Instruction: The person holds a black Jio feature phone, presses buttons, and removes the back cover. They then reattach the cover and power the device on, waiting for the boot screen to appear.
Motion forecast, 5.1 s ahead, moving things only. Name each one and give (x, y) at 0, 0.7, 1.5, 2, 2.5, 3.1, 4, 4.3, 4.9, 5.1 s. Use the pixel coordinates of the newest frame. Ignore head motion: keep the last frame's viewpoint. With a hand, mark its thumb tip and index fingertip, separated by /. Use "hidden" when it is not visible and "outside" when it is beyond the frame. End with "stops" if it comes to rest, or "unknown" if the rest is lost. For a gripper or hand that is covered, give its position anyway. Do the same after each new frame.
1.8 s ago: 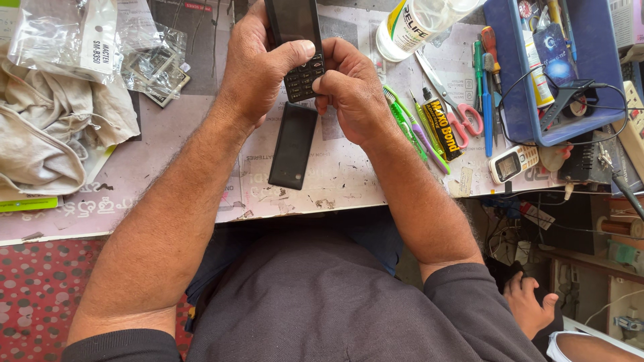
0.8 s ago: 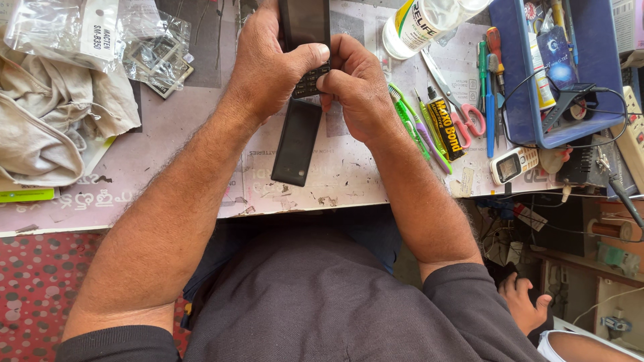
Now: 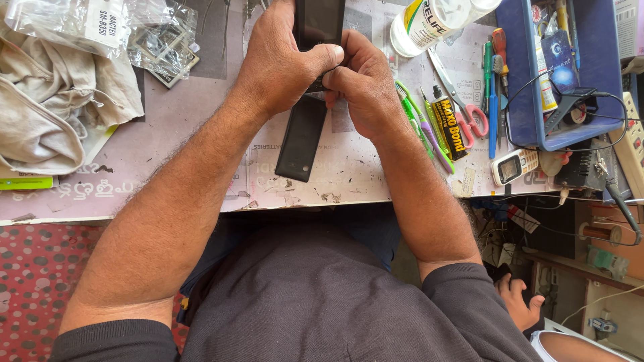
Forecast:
black Jio feature phone: (318, 36) (323, 37) (333, 42) (336, 43) stops
left hand: (335, 53)/(319, 19) (337, 58)/(320, 24) (341, 65)/(326, 37) (344, 66)/(331, 37) (345, 65)/(332, 37) (349, 67)/(334, 37) (346, 67)/(334, 44) (347, 66)/(333, 44) (345, 66)/(334, 50) (347, 67)/(337, 52)

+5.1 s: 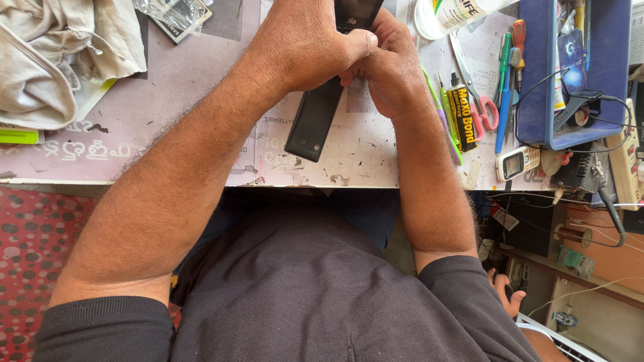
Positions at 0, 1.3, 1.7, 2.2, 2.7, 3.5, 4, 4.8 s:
black Jio feature phone: (353, 19) (355, 20) (357, 20) (356, 21) (356, 21) (356, 22) (356, 23) (324, 11)
left hand: (359, 45)/(349, 28) (359, 48)/(348, 37) (360, 45)/(350, 40) (365, 42)/(348, 44) (367, 43)/(350, 46) (366, 45)/(350, 50) (367, 43)/(350, 46) (324, 9)/outside
right hand: (348, 53)/(342, 22) (348, 55)/(343, 25) (348, 54)/(343, 26) (346, 54)/(343, 26) (346, 54)/(342, 29) (346, 57)/(344, 31) (348, 59)/(345, 32) (324, 61)/(310, 31)

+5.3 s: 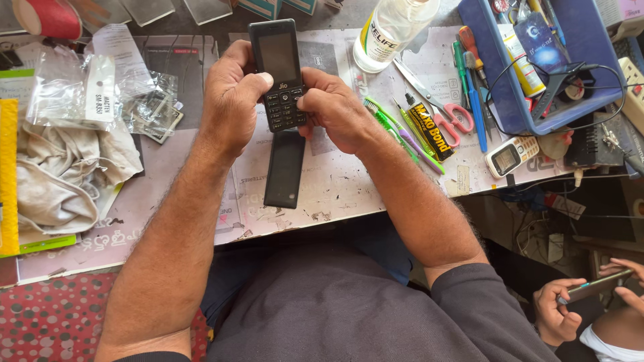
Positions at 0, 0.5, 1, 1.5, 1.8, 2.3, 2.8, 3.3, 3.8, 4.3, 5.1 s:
black Jio feature phone: (280, 76) (277, 75) (280, 76) (253, 69) (261, 81) (274, 95) (274, 100) (263, 87) (278, 84) (283, 86) (271, 72)
black phone battery: hidden hidden hidden hidden (266, 94) (275, 108) (275, 112) (302, 85) (286, 96) (279, 100) hidden
left hand: (263, 78)/(273, 61) (264, 82)/(273, 58) (266, 85)/(274, 61) (259, 59)/(262, 43) (223, 44)/(291, 62) (237, 59)/(291, 84) (252, 71)/(293, 100) (234, 41)/(293, 66) (250, 48)/(300, 72) (258, 50)/(299, 80) (268, 56)/(261, 56)
right hand: (303, 101)/(282, 87) (300, 100)/(279, 87) (303, 101)/(282, 87) (275, 112)/(277, 74) (283, 114)/(288, 85) (293, 109)/(292, 86) (287, 114)/(290, 94) (320, 84)/(336, 62) (301, 94)/(307, 73) (288, 100)/(293, 80) (290, 103)/(283, 85)

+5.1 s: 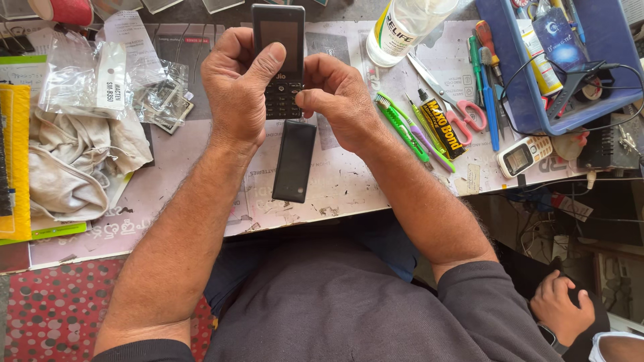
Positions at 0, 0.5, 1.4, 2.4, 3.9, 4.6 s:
black Jio feature phone: (281, 63) (291, 70) (293, 72) (297, 71) (262, 40) (254, 37)
left hand: (278, 47)/(271, 47) (290, 60)/(281, 55) (293, 61)/(291, 52) (287, 56)/(294, 49) outside (265, 2)/outside
right hand: (299, 96)/(292, 77) (309, 97)/(304, 84) (314, 98)/(308, 85) (318, 98)/(311, 85) (240, 47)/(261, 2) (211, 44)/(208, 16)

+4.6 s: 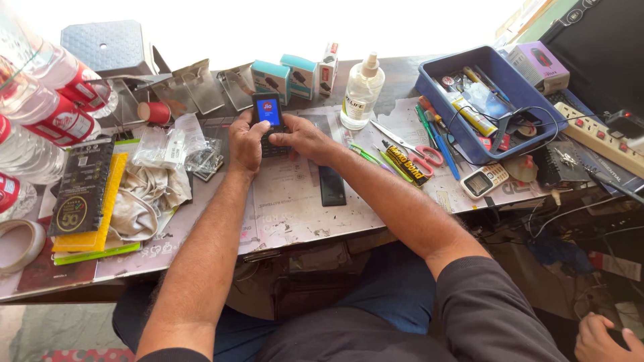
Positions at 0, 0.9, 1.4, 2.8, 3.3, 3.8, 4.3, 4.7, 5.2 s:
black Jio feature phone: (270, 125) (283, 145) (309, 173) (314, 167) (313, 168) (314, 168) (313, 163) (308, 153) (311, 154)
left hand: (276, 103)/(282, 89) (275, 140)/(288, 121) (296, 176)/(304, 137) (295, 183)/(308, 140) (298, 185)/(300, 126) (300, 184)/(302, 130) (305, 177)/(300, 127) (303, 171)/(291, 124) (305, 172)/(294, 121)
right hand: (241, 130)/(241, 118) (275, 156)/(270, 141) (315, 190)/(306, 182) (325, 187)/(310, 167) (325, 190)/(311, 178) (326, 197)/(314, 178) (326, 198)/(314, 167) (321, 195)/(311, 166) (322, 190)/(308, 165)

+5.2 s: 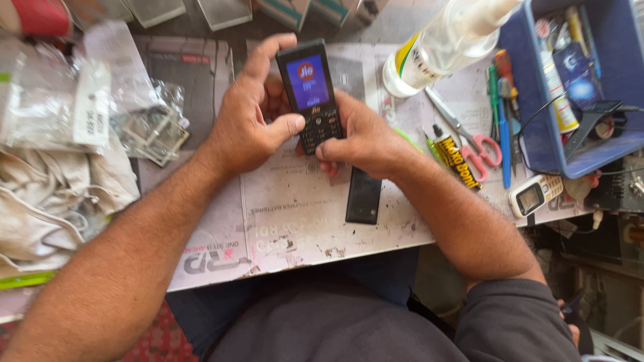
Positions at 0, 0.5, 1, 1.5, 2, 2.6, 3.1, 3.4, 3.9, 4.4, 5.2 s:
black Jio feature phone: (312, 97) (310, 101) (310, 105) (310, 107) stops
left hand: (300, 122)/(293, 39) (296, 126)/(294, 40) (294, 127)/(297, 43) (293, 127)/(299, 49) stops
right hand: (320, 149)/(303, 106) (315, 149)/(303, 116) stops

